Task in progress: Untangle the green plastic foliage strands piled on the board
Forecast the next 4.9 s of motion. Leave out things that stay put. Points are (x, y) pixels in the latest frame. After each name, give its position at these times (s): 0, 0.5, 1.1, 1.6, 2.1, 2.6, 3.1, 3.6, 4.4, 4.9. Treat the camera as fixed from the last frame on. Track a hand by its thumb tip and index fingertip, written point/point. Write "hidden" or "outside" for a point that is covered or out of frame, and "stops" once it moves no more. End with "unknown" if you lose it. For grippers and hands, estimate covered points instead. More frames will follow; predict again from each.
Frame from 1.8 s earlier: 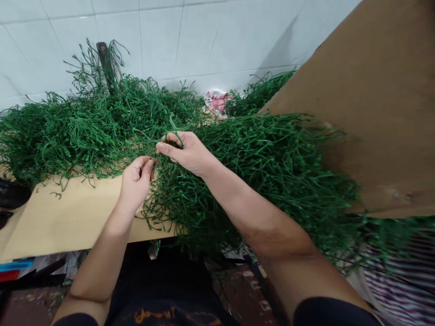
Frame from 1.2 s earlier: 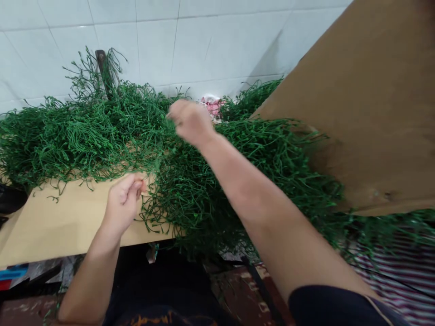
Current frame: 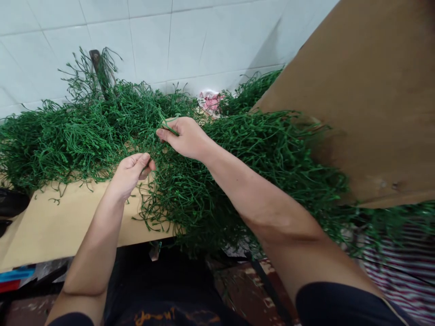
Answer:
green plastic foliage strand: (167, 129) (220, 83) (215, 95) (98, 151) hidden hidden hidden hidden hidden hidden
green plastic foliage strand: hidden hidden hidden hidden hidden (160, 98) (127, 122) (125, 144) (124, 155) (161, 114)
left hand: (156, 151)/(152, 169) (156, 174)/(149, 192) (160, 184)/(154, 191) (161, 189)/(163, 178) unknown
right hand: (154, 132)/(166, 142) (200, 83)/(199, 99) (186, 96)/(189, 113) (79, 168)/(93, 170) (113, 186)/(115, 186) (165, 98)/(166, 102) (130, 118)/(135, 123) (133, 146)/(137, 152) (132, 156)/(135, 162) (162, 107)/(169, 111)

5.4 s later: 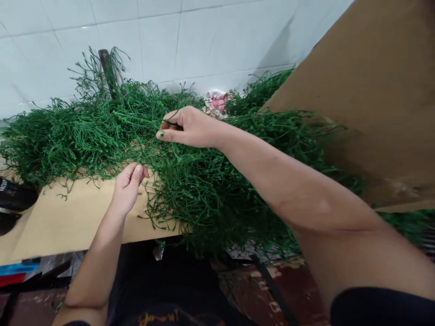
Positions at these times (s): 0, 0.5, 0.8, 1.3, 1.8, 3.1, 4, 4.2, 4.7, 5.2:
green plastic foliage strand: (162, 125) (159, 123) (159, 127) (156, 131) (160, 120) (165, 131) (178, 111) (165, 120) (178, 102) (175, 116)
left hand: (146, 164)/(145, 180) (161, 179)/(159, 171) (139, 155)/(133, 140) (150, 140)/(149, 150) (160, 160)/(154, 176) (170, 139)/(163, 153) (150, 149)/(156, 163) (155, 150)/(160, 161) (153, 150)/(145, 133) (169, 132)/(163, 147)
right hand: (150, 143)/(168, 141) (158, 122)/(161, 135) (162, 130)/(174, 138) (159, 130)/(167, 140) (171, 112)/(164, 113) (168, 129)/(169, 131) (164, 122)/(174, 124) (153, 126)/(160, 133) (167, 102)/(169, 117) (171, 107)/(173, 122)

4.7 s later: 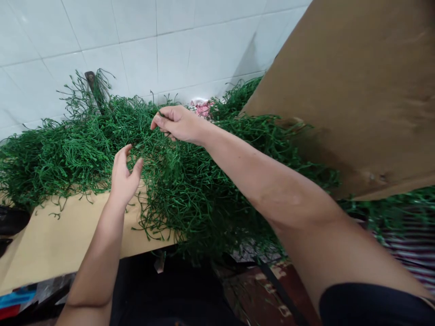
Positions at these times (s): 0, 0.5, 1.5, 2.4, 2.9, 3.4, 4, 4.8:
green plastic foliage strand: (159, 118) (159, 130) (150, 129) (175, 70) (182, 87) (168, 138) (179, 139) (175, 128)
left hand: (142, 162)/(133, 147) (153, 145)/(151, 159) (153, 149)/(152, 162) (186, 148)/(169, 128) (154, 135)/(150, 146) (155, 138)/(149, 142) (179, 159)/(173, 170) (172, 136)/(168, 133)
right hand: (149, 118)/(153, 131) (154, 123)/(158, 135) (143, 119)/(145, 127) (170, 64)/(171, 92) (165, 96)/(175, 107) (169, 144)/(173, 145) (181, 126)/(177, 131) (175, 134)/(184, 138)

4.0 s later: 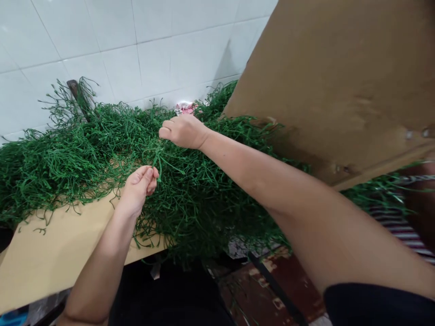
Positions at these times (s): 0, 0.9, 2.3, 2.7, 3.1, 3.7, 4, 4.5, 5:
green plastic foliage strand: (162, 145) (156, 135) (178, 101) (164, 118) (170, 95) (187, 106) (173, 137) (171, 138) (171, 149)
left hand: (160, 166)/(156, 177) (153, 143)/(151, 140) (152, 170)/(148, 174) (165, 150)/(164, 153) (169, 162)/(171, 179) (162, 165)/(164, 174) (158, 165)/(157, 173) (165, 168)/(160, 165) (139, 148)/(141, 161)
right hand: (163, 132)/(161, 137) (156, 141)/(166, 144) (168, 116)/(178, 124) (155, 123)/(170, 131) (178, 100)/(178, 108) (170, 118)/(174, 131) (156, 149)/(173, 152) (157, 150)/(173, 152) (163, 164)/(180, 167)

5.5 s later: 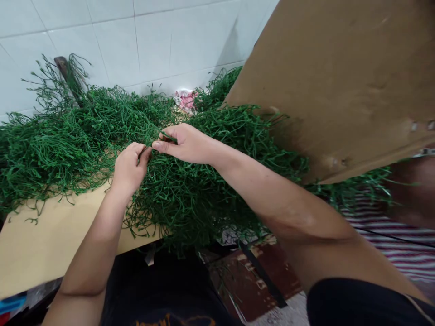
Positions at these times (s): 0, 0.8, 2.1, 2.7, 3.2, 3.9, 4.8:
green plastic foliage strand: (161, 137) (161, 133) (182, 135) (222, 91) (182, 96) hidden (41, 242)
left hand: (149, 149)/(145, 161) (152, 140)/(154, 144) (173, 141)/(172, 152) (177, 181)/(175, 190) (175, 151)/(171, 143) (171, 191)/(168, 208) (171, 182)/(173, 176)
right hand: (152, 146)/(167, 150) (152, 143)/(161, 150) (168, 142)/(183, 151) (198, 96)/(205, 109) (164, 81)/(170, 111) unknown

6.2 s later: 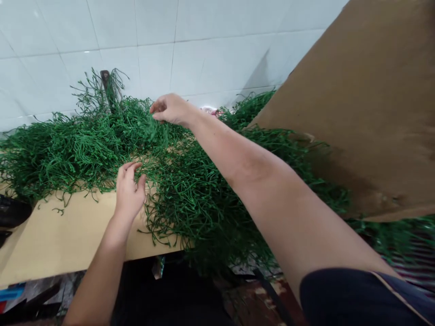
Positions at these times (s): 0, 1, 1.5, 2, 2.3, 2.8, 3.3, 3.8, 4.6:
green plastic foliage strand: (154, 122) (151, 140) (150, 143) (150, 134) (150, 136) (155, 140) (156, 136) (155, 145) (181, 130)
left hand: (143, 176)/(142, 165) (143, 143)/(143, 142) (144, 147)/(147, 150) (143, 148)/(142, 145) (147, 139)/(147, 143) (150, 144)/(146, 157) (150, 154)/(143, 173) (148, 153)/(143, 172) (159, 171)/(151, 187)
right hand: (152, 119)/(152, 116) (159, 147)/(156, 141) (165, 140)/(160, 131) (158, 132)/(159, 135) (164, 139)/(154, 135) (151, 125)/(167, 131) (161, 108)/(174, 113) (162, 121)/(164, 140) (191, 121)/(188, 122)

